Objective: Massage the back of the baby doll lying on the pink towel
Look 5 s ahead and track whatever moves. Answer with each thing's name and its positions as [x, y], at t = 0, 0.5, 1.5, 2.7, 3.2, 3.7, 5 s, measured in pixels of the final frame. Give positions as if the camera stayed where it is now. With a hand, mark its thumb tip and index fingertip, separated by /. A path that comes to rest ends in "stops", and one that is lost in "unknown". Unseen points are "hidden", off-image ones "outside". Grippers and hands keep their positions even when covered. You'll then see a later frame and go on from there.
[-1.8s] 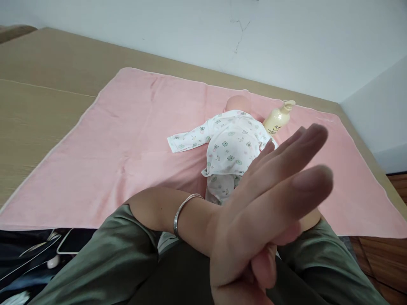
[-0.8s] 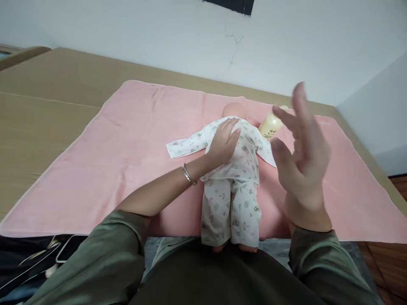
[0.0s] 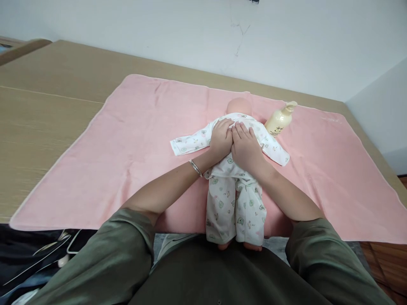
left hand: [228, 129]/[236, 124] [229, 131]/[236, 125] [231, 130]/[235, 122] [235, 130]/[235, 121] stops
right hand: [234, 141]/[232, 126] [234, 142]/[232, 129] [240, 133]/[239, 119] [242, 133]/[241, 131] [244, 127]/[241, 123] [242, 132]/[242, 128] [244, 131]/[243, 124]

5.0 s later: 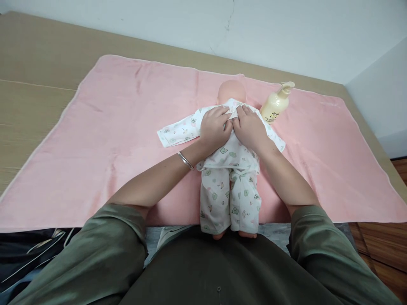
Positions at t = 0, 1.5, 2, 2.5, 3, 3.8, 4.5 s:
left hand: [228, 119]/[233, 116] [227, 116]/[230, 110] [227, 117]/[230, 108] [224, 116]/[225, 107] [225, 117]/[226, 108] [223, 104]/[229, 94] [272, 68]/[279, 59]
right hand: [237, 118]/[236, 111] [236, 120]/[229, 117] [235, 112]/[230, 106] [232, 115]/[227, 107] [230, 118]/[225, 109] [231, 113]/[223, 100] [278, 77]/[279, 70]

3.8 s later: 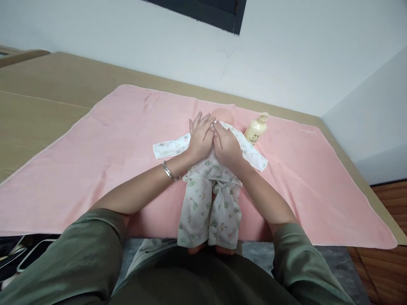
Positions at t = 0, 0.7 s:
left hand: [212, 126]/[217, 119] [248, 103]/[255, 97]
right hand: [216, 133]/[212, 123] [253, 109]/[257, 104]

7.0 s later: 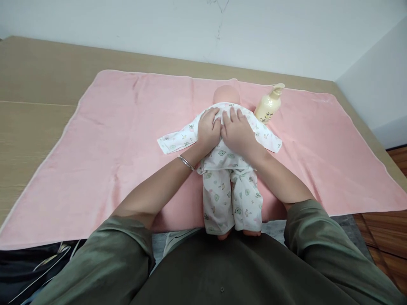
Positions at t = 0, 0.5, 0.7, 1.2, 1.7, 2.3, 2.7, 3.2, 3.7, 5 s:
left hand: [218, 118]/[222, 110] [221, 118]/[221, 111] [223, 117]/[222, 111] [226, 121]/[224, 114] [225, 120]/[224, 114] [226, 122]/[226, 119] [226, 121]/[223, 119] [224, 121]/[222, 112] [223, 121]/[222, 116] [225, 121]/[226, 120]
right hand: [223, 125]/[225, 111] [229, 119]/[236, 111] [230, 124]/[235, 122] [231, 121]/[236, 119] [231, 118]/[236, 112] [232, 116]/[235, 112] [233, 119]/[237, 124] [232, 123]/[231, 125] [230, 118]/[232, 117] [231, 123]/[232, 110]

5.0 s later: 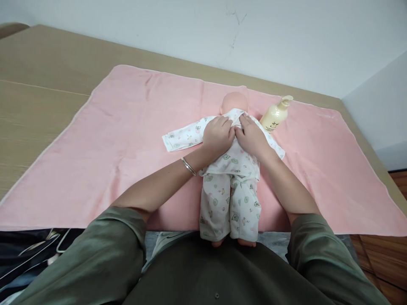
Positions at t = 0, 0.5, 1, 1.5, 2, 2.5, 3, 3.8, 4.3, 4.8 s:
left hand: [231, 126]/[232, 124] [232, 127]/[231, 118] [231, 128]/[229, 116] [231, 127]/[231, 119] [229, 127]/[229, 117] [231, 127]/[232, 117] [233, 127]/[232, 119] [232, 127]/[233, 120] [231, 127]/[229, 117] [231, 127]/[230, 116]
right hand: [237, 128]/[239, 116] [238, 127]/[237, 128] [237, 130]/[238, 126] [237, 128]/[241, 118] [237, 128]/[238, 116] [237, 125]/[240, 114] [238, 128]/[235, 123] [237, 127]/[238, 116] [237, 129]/[235, 118] [236, 127]/[237, 115]

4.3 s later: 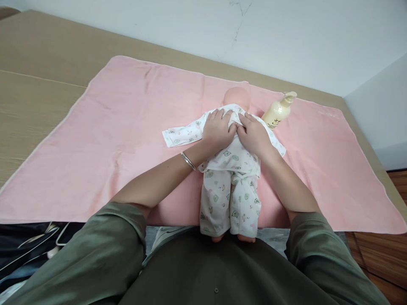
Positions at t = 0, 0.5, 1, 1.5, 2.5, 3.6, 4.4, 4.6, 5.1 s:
left hand: [232, 123]/[230, 113] [233, 123]/[231, 112] [232, 123]/[230, 112] [233, 123]/[231, 112] [233, 123]/[231, 112] [233, 123]/[232, 112] [232, 123]/[229, 112] [235, 124]/[232, 119] [232, 123]/[230, 121]

